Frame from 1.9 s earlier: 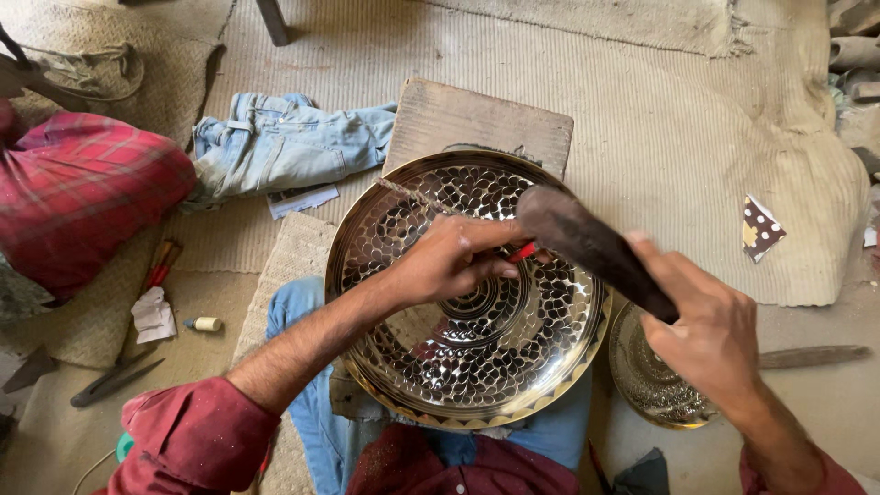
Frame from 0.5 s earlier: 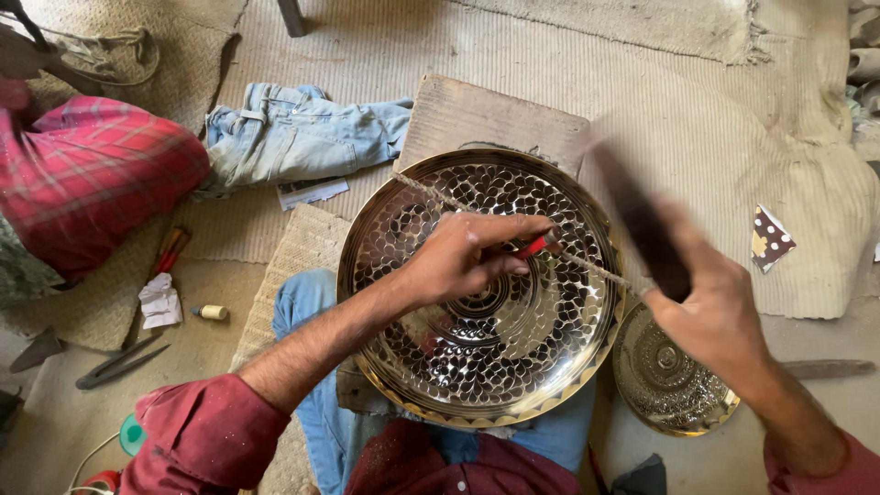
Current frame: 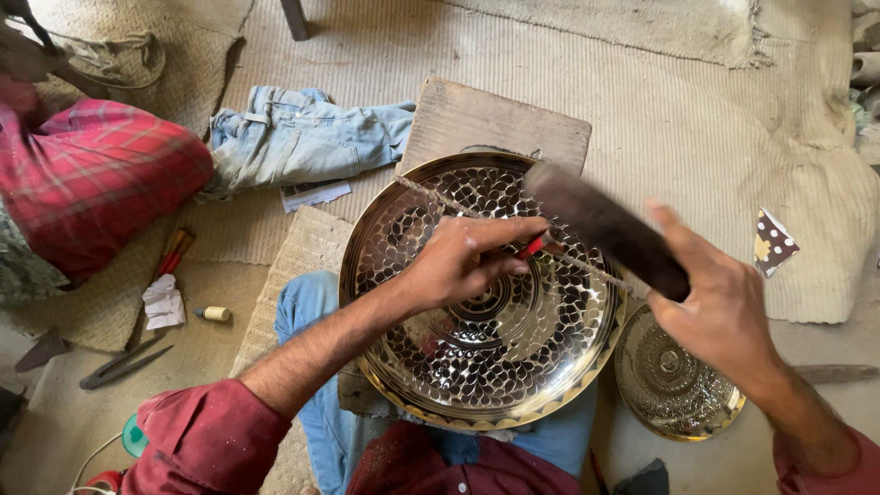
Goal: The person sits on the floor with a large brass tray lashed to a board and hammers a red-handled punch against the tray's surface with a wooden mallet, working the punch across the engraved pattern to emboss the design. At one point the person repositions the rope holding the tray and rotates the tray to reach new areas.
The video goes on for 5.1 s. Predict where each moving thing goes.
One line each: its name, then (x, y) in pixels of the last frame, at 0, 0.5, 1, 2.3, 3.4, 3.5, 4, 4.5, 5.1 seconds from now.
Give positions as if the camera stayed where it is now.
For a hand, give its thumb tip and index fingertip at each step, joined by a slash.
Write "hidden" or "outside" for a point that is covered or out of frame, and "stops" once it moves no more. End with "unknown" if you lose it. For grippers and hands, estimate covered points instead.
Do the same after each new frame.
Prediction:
dark wooden mallet: (609, 231) (648, 195) (668, 172) (648, 165) (563, 188) (561, 186) (561, 177) (565, 164) (575, 154)
red-handled punch: (533, 245) (529, 242) (528, 242) (517, 237) (465, 232) (468, 230) (485, 230) stops
left hand: (527, 269)/(546, 231) (524, 267)/(546, 222) (521, 264)/(539, 224) (514, 256)/(530, 212) (475, 245)/(463, 210) (477, 242)/(465, 207) (486, 244)/(484, 207) stops
right hand: (652, 285)/(648, 199) (646, 281)/(669, 186) (650, 277)/(655, 179) (652, 263)/(658, 165) (640, 235)/(593, 156) (638, 232)/(589, 152) (638, 221)/(596, 138) (640, 220)/(595, 130) (645, 213)/(595, 131)

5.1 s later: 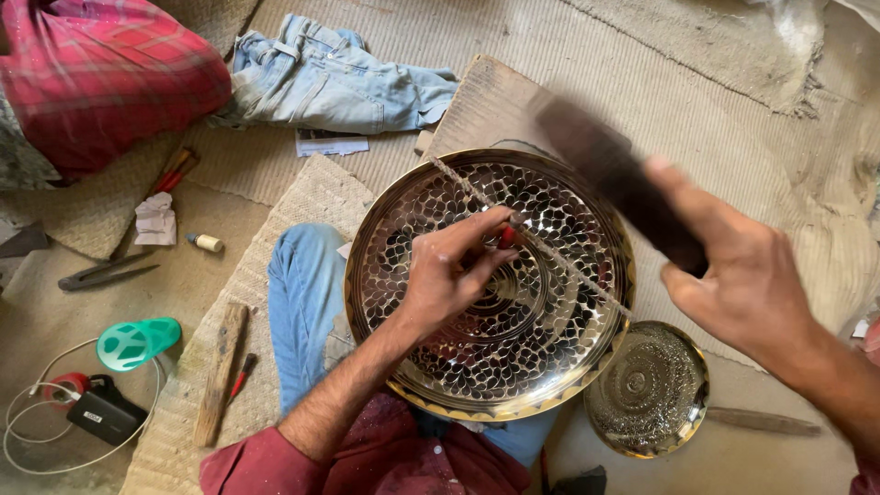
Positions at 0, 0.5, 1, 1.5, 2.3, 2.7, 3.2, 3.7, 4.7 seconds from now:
dark wooden mallet: (623, 184) (625, 227) (603, 179) (608, 157) (631, 210) (656, 208) (653, 210) (639, 199) (628, 209)
right hand: (675, 260)/(652, 168) (678, 253)/(625, 182) (667, 251)/(632, 158) (673, 247)/(632, 149) (673, 236)/(607, 156) (644, 223)/(619, 139) (669, 213)/(598, 155) (647, 220)/(601, 146) (619, 238)/(592, 159)

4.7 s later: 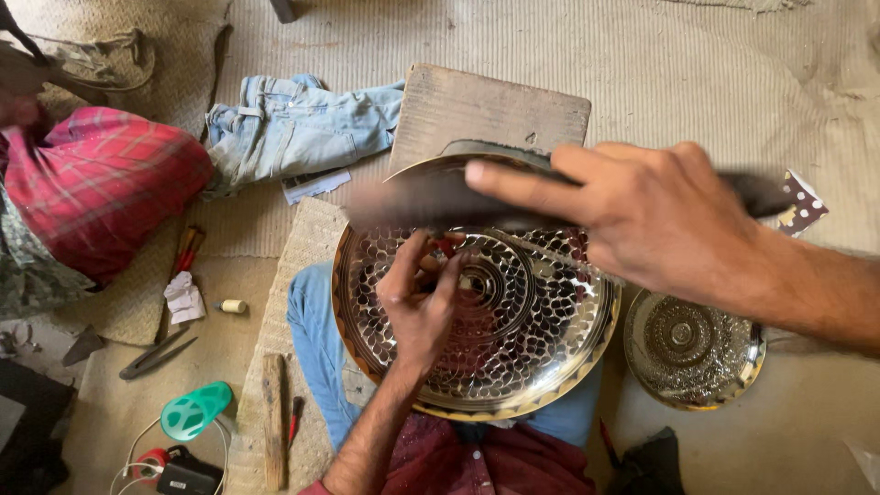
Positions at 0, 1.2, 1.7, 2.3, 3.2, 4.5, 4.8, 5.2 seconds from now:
dark wooden mallet: (543, 197) (573, 262) (530, 246) (533, 252) (514, 255) (567, 257) (537, 291) (529, 279)
red-handled punch: (444, 246) (456, 287) (454, 282) (447, 291) (438, 293) (468, 292) stops
left hand: (456, 256)/(440, 227) (467, 288)/(440, 266) (465, 286)/(438, 265) (456, 288)/(431, 268) (445, 293)/(419, 272) (471, 305)/(465, 274) (470, 307)/(463, 273) (465, 311)/(458, 277)
right hand: (549, 224)/(487, 161) (607, 267)/(565, 235) (568, 242)/(484, 219) (576, 245)/(477, 224) (568, 260)/(474, 217) (603, 312)/(574, 257) (591, 323)/(542, 256) (582, 332)/(536, 260)

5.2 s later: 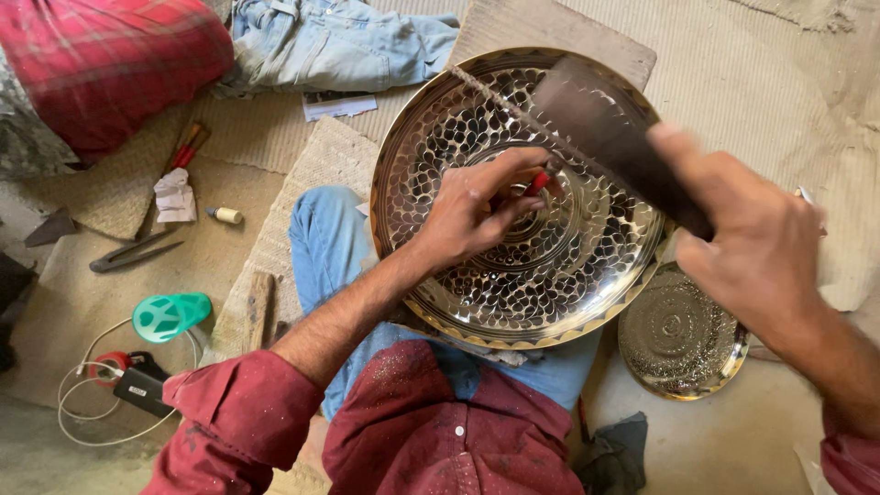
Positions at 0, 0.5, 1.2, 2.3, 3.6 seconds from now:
dark wooden mallet: (635, 154) (625, 143) (750, 82) (767, 317) (675, 219)
red-handled punch: (539, 180) (537, 175) (531, 170) (565, 197) (563, 196)
left hand: (535, 202)/(543, 155) (532, 199)/(544, 152) (532, 187)/(541, 146) (557, 216)/(591, 178) (551, 219)/(586, 179)
right hand: (672, 226)/(665, 118) (684, 216)/(656, 114) (676, 190)/(730, 76) (669, 342)/(764, 323) (675, 294)/(717, 214)

